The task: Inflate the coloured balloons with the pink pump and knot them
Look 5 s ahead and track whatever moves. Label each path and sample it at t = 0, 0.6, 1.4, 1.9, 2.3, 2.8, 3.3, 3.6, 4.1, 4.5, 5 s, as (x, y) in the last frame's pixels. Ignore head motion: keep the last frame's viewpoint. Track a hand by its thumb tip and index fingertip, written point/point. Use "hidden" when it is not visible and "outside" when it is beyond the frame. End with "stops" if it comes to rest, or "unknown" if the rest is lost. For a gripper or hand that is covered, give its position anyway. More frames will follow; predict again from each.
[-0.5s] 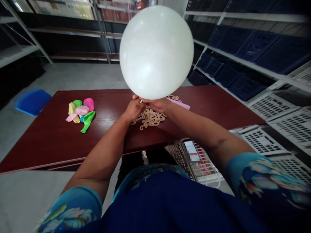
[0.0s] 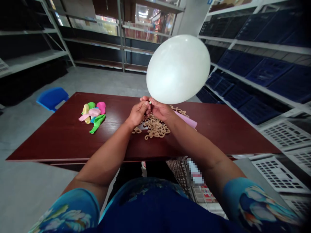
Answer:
inflated white balloon: (178, 69) (121, 71) (129, 89) (146, 89) (142, 89) (144, 90) (135, 86) (152, 88) (129, 85) (165, 88) (141, 79)
left hand: (149, 102)/(149, 109) (123, 94)/(123, 98) (130, 97)/(131, 101) (140, 102)/(142, 106) (137, 101)/(139, 106) (140, 103)/(141, 107) (138, 102)/(139, 107) (135, 101)/(135, 104) (139, 101)/(137, 103) (142, 103)/(141, 104) (139, 104)/(138, 105)
right hand: (151, 100)/(147, 100) (139, 113)/(138, 114) (140, 112)/(139, 111) (144, 107)/(143, 108) (147, 104)/(145, 104) (143, 108)/(142, 109) (144, 91)/(143, 91) (126, 92)/(123, 86) unknown

